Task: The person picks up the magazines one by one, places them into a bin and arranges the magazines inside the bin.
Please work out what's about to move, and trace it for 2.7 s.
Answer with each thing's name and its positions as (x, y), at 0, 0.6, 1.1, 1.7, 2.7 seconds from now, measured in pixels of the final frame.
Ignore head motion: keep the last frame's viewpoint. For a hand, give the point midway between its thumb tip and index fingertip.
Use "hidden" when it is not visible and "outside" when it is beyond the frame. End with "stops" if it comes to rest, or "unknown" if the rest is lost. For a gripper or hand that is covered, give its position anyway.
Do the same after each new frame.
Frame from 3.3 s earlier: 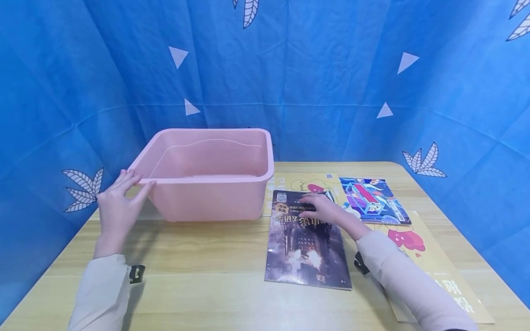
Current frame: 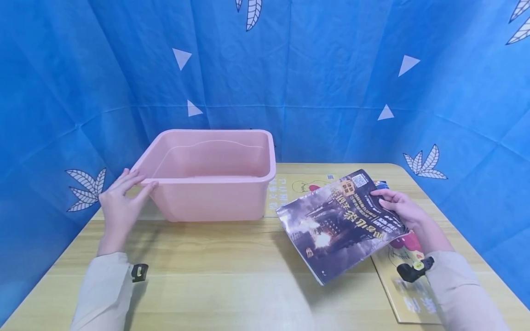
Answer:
dark-covered magazine: (343, 222) (339, 192) (313, 163) (276, 142) (222, 140)
right hand: (374, 198) (377, 180) (355, 163) (321, 145) (264, 136)

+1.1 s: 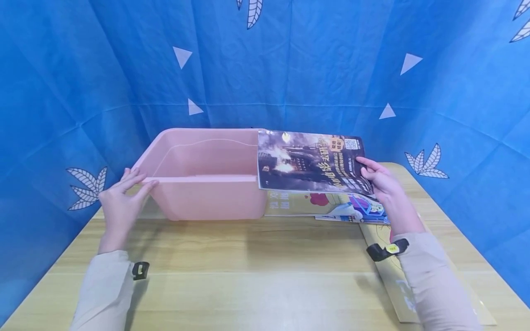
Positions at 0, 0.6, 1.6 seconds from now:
dark-covered magazine: (314, 162) (277, 141) (223, 139)
right hand: (356, 162) (322, 144) (265, 135)

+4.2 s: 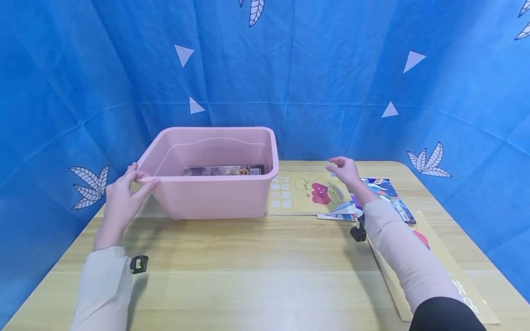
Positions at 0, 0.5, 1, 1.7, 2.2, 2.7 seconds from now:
pink plastic bin: (211, 174) (211, 174) (211, 174) (212, 174) (212, 174) (223, 173)
yellow magazine with red heart: (308, 193) (308, 193) (309, 194) (313, 192) (322, 173) (349, 150)
left hand: (146, 179) (146, 179) (146, 179) (150, 180) (150, 179) (162, 179)
right hand: (326, 164) (338, 182) (335, 187) (338, 186) (356, 167) (384, 154)

